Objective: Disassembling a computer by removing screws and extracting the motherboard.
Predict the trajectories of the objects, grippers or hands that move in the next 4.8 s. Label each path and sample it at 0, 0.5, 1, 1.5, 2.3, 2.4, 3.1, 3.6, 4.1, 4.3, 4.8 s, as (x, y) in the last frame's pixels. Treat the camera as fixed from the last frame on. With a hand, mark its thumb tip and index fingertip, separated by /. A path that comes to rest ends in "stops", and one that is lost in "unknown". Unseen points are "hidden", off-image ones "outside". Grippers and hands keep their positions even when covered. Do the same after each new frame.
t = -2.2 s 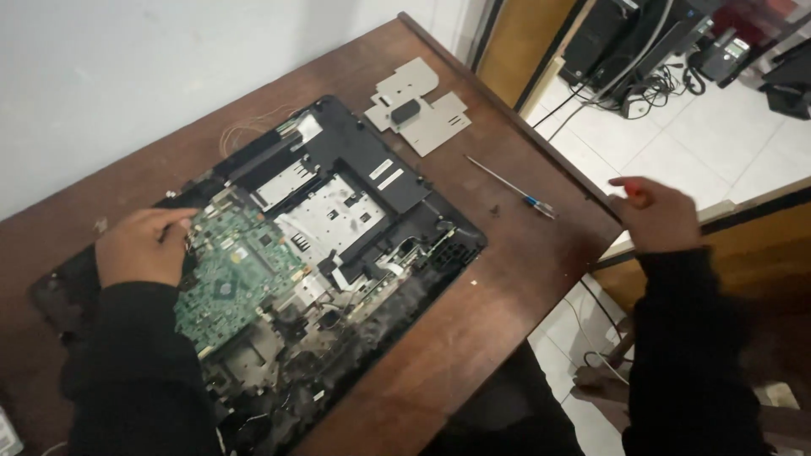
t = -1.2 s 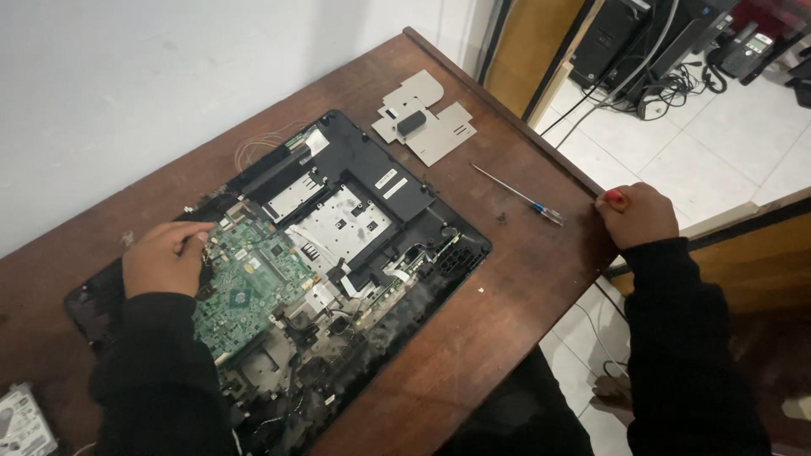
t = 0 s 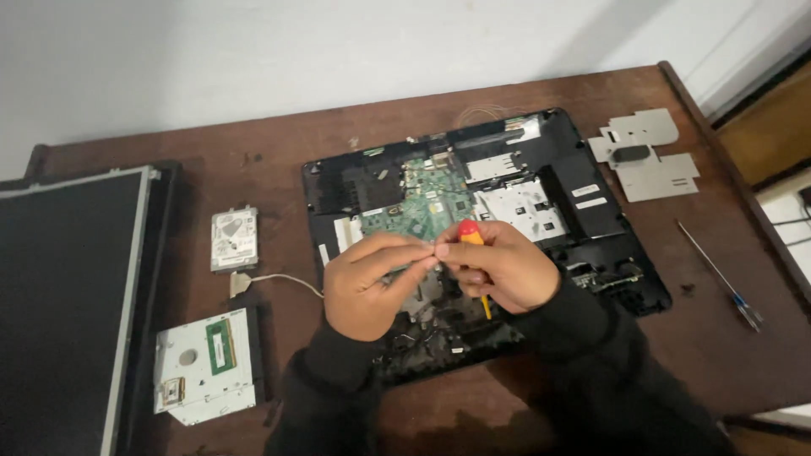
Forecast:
yellow screwdriver with red cap: (474, 250) (585, 175) (486, 212) (486, 216) (481, 214) (480, 213) (510, 146) (498, 148) (495, 150) (495, 149) (476, 144)
tiny dark screw: (435, 250) (385, 233) (402, 232) (402, 236) (397, 236) (396, 235) (462, 188) (453, 183) (453, 183) (455, 182) hidden
left hand: (433, 253)/(433, 249) (387, 240)/(369, 236) (408, 240)/(392, 225) (412, 245)/(394, 225) (405, 244)/(391, 223) (404, 242)/(391, 221) (398, 244)/(377, 203) (403, 245)/(389, 212) (404, 246)/(389, 216) (404, 247)/(390, 217) (423, 225)/(429, 208)
right hand: (440, 248)/(442, 250) (611, 146)/(598, 131) (505, 205)/(517, 185) (508, 210)/(520, 192) (501, 213)/(518, 177) (502, 210)/(518, 175) (515, 128)/(534, 100) (490, 135)/(512, 121) (488, 138)/(509, 126) (487, 138)/(509, 126) (463, 149)/(477, 143)

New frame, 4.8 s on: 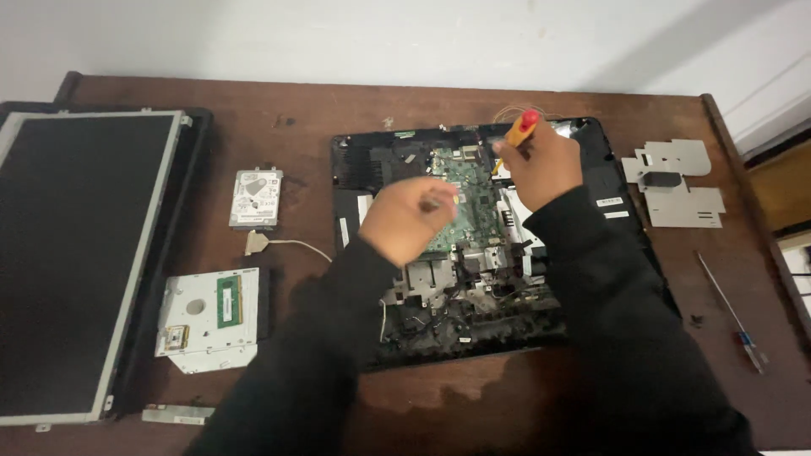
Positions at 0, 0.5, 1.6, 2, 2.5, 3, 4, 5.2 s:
yellow screwdriver with red cap: (513, 141) (518, 133) (518, 130) (528, 130) (548, 127) (555, 124) (555, 125) (526, 132)
left hand: (451, 212)/(459, 197) (497, 165)/(497, 162) (498, 167)/(495, 171) (494, 167)/(495, 159) (496, 167)/(493, 162) (501, 157)/(496, 155) (506, 169)/(500, 143) (509, 163)/(499, 152)
right hand: (499, 144)/(514, 141) (491, 147)/(515, 144) (498, 156)/(511, 142) (508, 151)/(519, 136) (521, 139)/(535, 125) (524, 133)/(542, 120) (524, 133)/(539, 120) (507, 151)/(516, 145)

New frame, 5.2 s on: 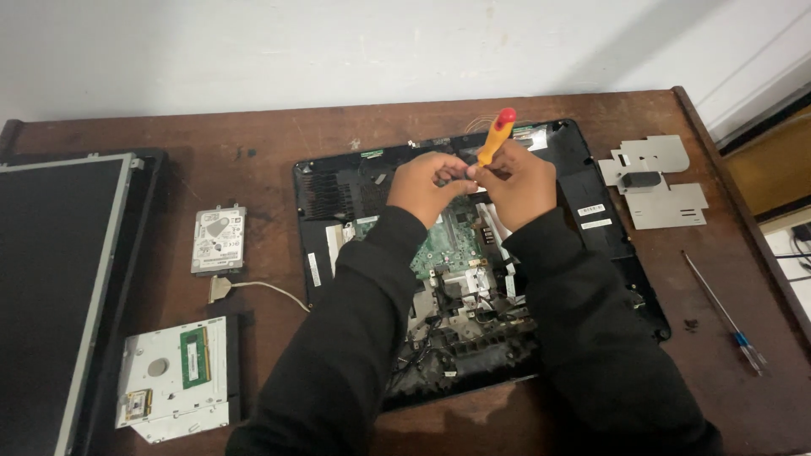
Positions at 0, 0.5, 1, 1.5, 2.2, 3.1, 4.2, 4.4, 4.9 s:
left hand: (476, 181)/(466, 170) (469, 183)/(472, 184) (468, 178)/(465, 186) (474, 176)/(470, 180) (476, 172)/(467, 183) (469, 180)/(461, 190) (473, 186)/(472, 185) (469, 187)/(466, 185) (474, 179)/(470, 177)

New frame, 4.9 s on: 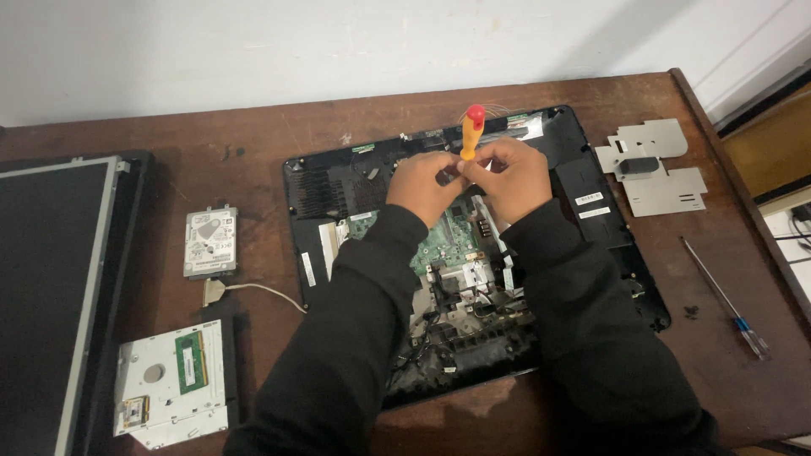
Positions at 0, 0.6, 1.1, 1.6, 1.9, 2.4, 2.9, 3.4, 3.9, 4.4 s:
yellow screwdriver with red cap: (469, 143) (476, 144) (474, 145) (464, 145) (460, 139) (755, 186) outside outside (551, 382) (473, 341)
tiny dark screw: hidden hidden hidden hidden hidden hidden hidden hidden (510, 398) (418, 347)
left hand: (467, 171)/(463, 169) (460, 179)/(464, 180) (456, 180)/(456, 184) (463, 177)/(461, 176) (451, 177)/(456, 190) (462, 213)/(467, 190) (562, 452)/(587, 454) (565, 441)/(588, 450) (516, 411)/(510, 405) (416, 361)/(403, 354)
right hand: (464, 166)/(472, 162) (462, 167)/(477, 166) (450, 172)/(466, 144) (459, 148)/(461, 106) (445, 144)/(458, 105) (739, 165)/outside outside outside (504, 383)/(502, 395) (427, 336)/(439, 340)

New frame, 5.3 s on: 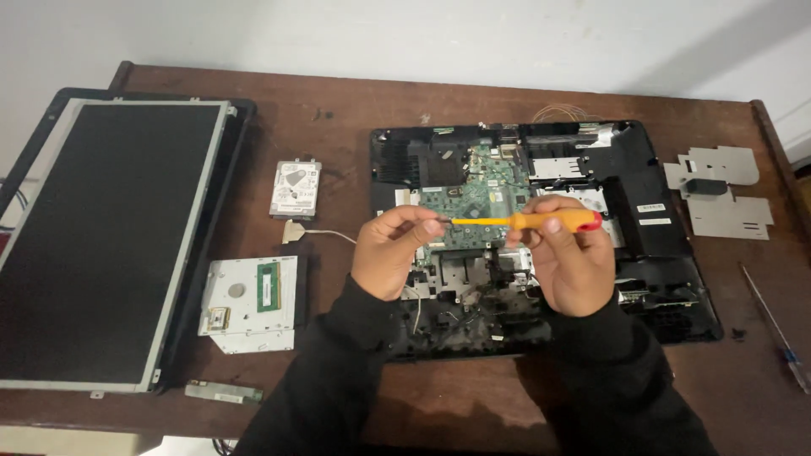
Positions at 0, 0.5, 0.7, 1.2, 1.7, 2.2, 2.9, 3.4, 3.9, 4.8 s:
yellow screwdriver with red cap: (523, 222) (522, 223) (521, 224) (522, 218) (541, 211) (531, 219) (533, 220) (535, 215) (531, 216) (526, 216)
tiny dark screw: (442, 220) (440, 222) (439, 221) (440, 220) (463, 222) (454, 236) (457, 238) (481, 240) stops
left hand: (439, 223)/(435, 213) (436, 222)/(434, 213) (438, 224)/(436, 213) (440, 224)/(436, 212) (431, 221)/(431, 190) (457, 247)/(452, 228) (453, 243)/(451, 231) (449, 249)/(446, 213) (450, 248)/(449, 216) (467, 248)/(464, 223)
right hand: (551, 222)/(541, 214) (549, 226)/(542, 215) (549, 228)/(543, 216) (539, 222)/(554, 192) (565, 208)/(573, 185) (555, 212)/(560, 190) (558, 214)/(562, 191) (538, 207)/(549, 188) (529, 207)/(539, 190) (516, 211)/(531, 201)

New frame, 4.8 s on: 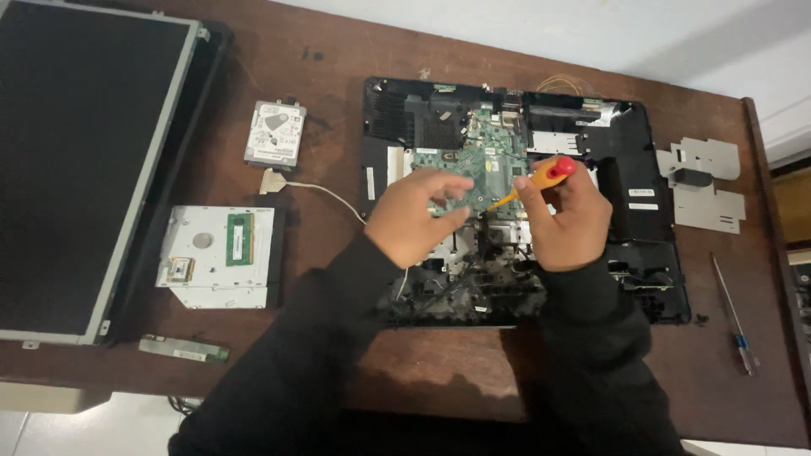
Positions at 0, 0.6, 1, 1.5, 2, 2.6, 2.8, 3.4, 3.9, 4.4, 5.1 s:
yellow screwdriver with red cap: (532, 184) (522, 187) (508, 178) (512, 176) (517, 167) (517, 176) (513, 177) (504, 175) (509, 177) (513, 181) (515, 187)
left hand: (466, 212)/(465, 186) (493, 199)/(489, 208) (492, 197)/(490, 205) (494, 201)/(490, 189) (492, 204)/(500, 170) (496, 205)/(502, 169) (493, 209)/(502, 169) (489, 209)/(497, 168) (496, 207)/(500, 169) (492, 204)/(499, 172) (490, 206)/(479, 205)
right hand: (522, 177)/(538, 168) (500, 194)/(518, 185) (501, 198)/(510, 196) (495, 196)/(516, 195) (497, 190)/(506, 198) (489, 197)/(509, 207) (495, 199)/(514, 205) (495, 200)/(513, 204) (495, 199)/(512, 205) (492, 199)/(515, 204) (490, 205)/(522, 161)

